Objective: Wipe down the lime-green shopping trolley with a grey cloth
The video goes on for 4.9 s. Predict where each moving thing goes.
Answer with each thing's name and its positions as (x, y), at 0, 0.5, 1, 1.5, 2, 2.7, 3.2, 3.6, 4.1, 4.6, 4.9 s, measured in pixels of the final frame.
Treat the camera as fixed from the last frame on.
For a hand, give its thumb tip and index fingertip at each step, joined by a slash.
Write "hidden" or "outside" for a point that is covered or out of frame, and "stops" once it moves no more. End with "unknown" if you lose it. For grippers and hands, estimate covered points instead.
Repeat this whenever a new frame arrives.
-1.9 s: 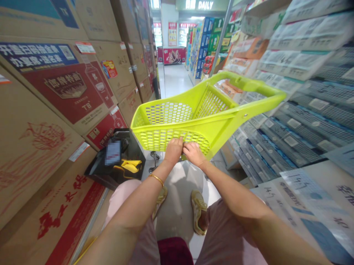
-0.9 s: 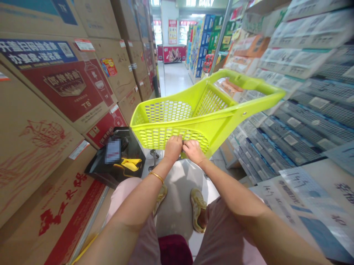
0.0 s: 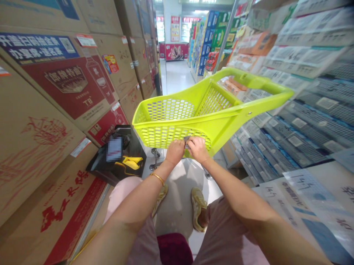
grey cloth: (187, 141) (188, 135) (185, 148) (189, 133) (186, 146) (192, 139) (191, 134) (192, 135) (191, 138) (192, 142) (192, 145)
left hand: (183, 145)/(183, 145) (182, 145)/(182, 146) (183, 144)/(182, 145) (182, 143)/(181, 144) (183, 142)/(183, 144) (188, 139)/(187, 140) (188, 139)/(187, 139) (187, 139)/(187, 140) (187, 139)/(186, 140) (188, 140)/(188, 139) (188, 143)/(188, 144)
right hand: (187, 146)/(186, 144) (187, 138)/(185, 136) (186, 152)/(185, 152) (190, 136)/(187, 134) (186, 150)/(185, 149) (192, 144)/(190, 143) (193, 136)/(191, 134) (192, 140)/(191, 139) (193, 140)/(190, 139) (193, 147)/(192, 146) (193, 149)/(191, 148)

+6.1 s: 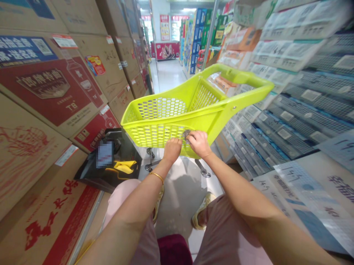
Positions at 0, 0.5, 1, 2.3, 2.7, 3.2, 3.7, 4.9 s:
grey cloth: (187, 135) (184, 147) (186, 139) (185, 134) (188, 117) (180, 135) (184, 117) (190, 123)
left hand: (180, 144)/(180, 144) (181, 144)/(180, 144) (181, 136)/(180, 138) (180, 124)/(182, 119) (178, 121)/(179, 115) (177, 120)/(178, 115) (175, 120)/(175, 115) (187, 117)/(189, 110)
right hand: (188, 140)/(186, 139) (185, 149)/(184, 149) (188, 143)/(186, 142) (187, 136)/(184, 134) (189, 124)/(186, 121) (182, 139)/(180, 138) (184, 121)/(182, 119) (187, 130)/(185, 128)

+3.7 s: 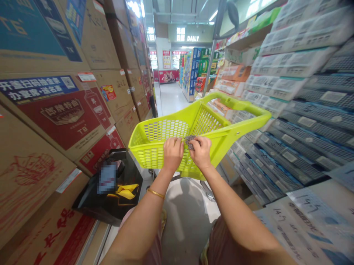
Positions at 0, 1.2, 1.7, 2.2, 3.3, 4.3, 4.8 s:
grey cloth: (190, 141) (196, 146) (206, 137) (200, 150) (207, 146) (211, 134) (227, 131)
left hand: (182, 144)/(182, 139) (194, 141)/(195, 134) (200, 135)/(200, 136) (198, 136)/(198, 137) (201, 137)/(201, 137) (199, 138)/(200, 140) (199, 141)/(202, 137)
right hand: (191, 145)/(188, 143) (193, 153)/(191, 151) (206, 141)/(202, 139) (199, 154)/(198, 153) (208, 148)/(205, 148) (210, 139)/(207, 134) (225, 137)/(223, 130)

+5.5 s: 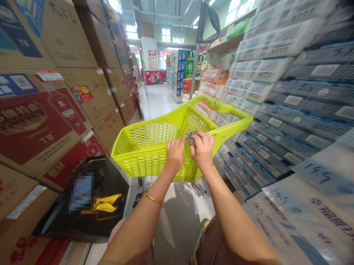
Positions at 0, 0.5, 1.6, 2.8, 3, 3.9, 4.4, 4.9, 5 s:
grey cloth: (191, 138) (186, 140) (172, 146) (182, 142) (166, 147) (167, 147) (164, 148) (154, 150) (154, 150)
left hand: (183, 146)/(185, 142) (184, 145)/(184, 146) (164, 149)/(164, 151) (162, 151)/(165, 146) (163, 150)/(164, 150) (163, 150)/(164, 150) (156, 151)/(157, 149) (153, 152)/(153, 155) (152, 152)/(152, 155)
right hand: (194, 143)/(191, 137) (187, 144)/(184, 139) (173, 149)/(171, 144) (181, 145)/(180, 141) (167, 149)/(165, 145) (169, 149)/(166, 145) (164, 149)/(162, 147) (156, 151)/(153, 148) (154, 151)/(152, 149)

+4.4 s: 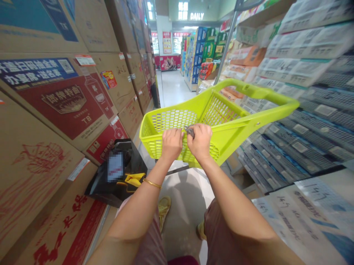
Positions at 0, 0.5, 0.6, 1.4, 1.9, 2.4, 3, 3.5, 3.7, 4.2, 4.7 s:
grey cloth: (190, 132) (180, 133) (180, 134) (180, 134) (202, 128) (181, 133) (191, 132) (177, 135) (192, 130) (177, 135) (194, 131)
left hand: (183, 134)/(182, 133) (178, 136)/(177, 139) (178, 135)/(177, 139) (178, 135)/(177, 138) (179, 135)/(179, 137) (179, 135)/(178, 138) (175, 138)/(176, 139) (174, 138)/(175, 140) (175, 137)/(176, 139) stops
right hand: (190, 133)/(189, 131) (182, 134)/(179, 132) (180, 135)/(178, 132) (180, 135)/(178, 133) (200, 131)/(199, 127) (181, 135)/(180, 133) (190, 133)/(189, 132) (179, 137)/(178, 134) (191, 133)/(190, 130) (178, 138)/(176, 134) (194, 133)/(193, 130)

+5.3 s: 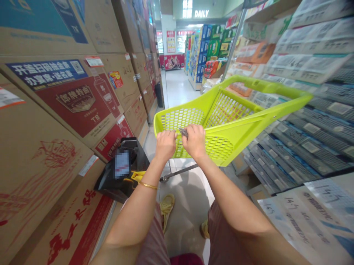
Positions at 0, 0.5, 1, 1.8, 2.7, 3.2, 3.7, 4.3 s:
grey cloth: (184, 132) (190, 130) (176, 133) (175, 134) (176, 134) (197, 127) (172, 135) (188, 129)
left hand: (176, 135)/(176, 136) (171, 136)/(172, 140) (171, 136)/(173, 140) (173, 136)/(175, 139) (173, 136)/(176, 140) (173, 136)/(175, 138) (169, 136)/(171, 141) (166, 136)/(170, 139)
right hand: (185, 135)/(184, 132) (190, 132)/(189, 130) (179, 136)/(178, 132) (176, 136)/(175, 133) (177, 136)/(175, 132) (198, 128)/(196, 126) (174, 136)/(173, 133) (189, 130)/(188, 129)

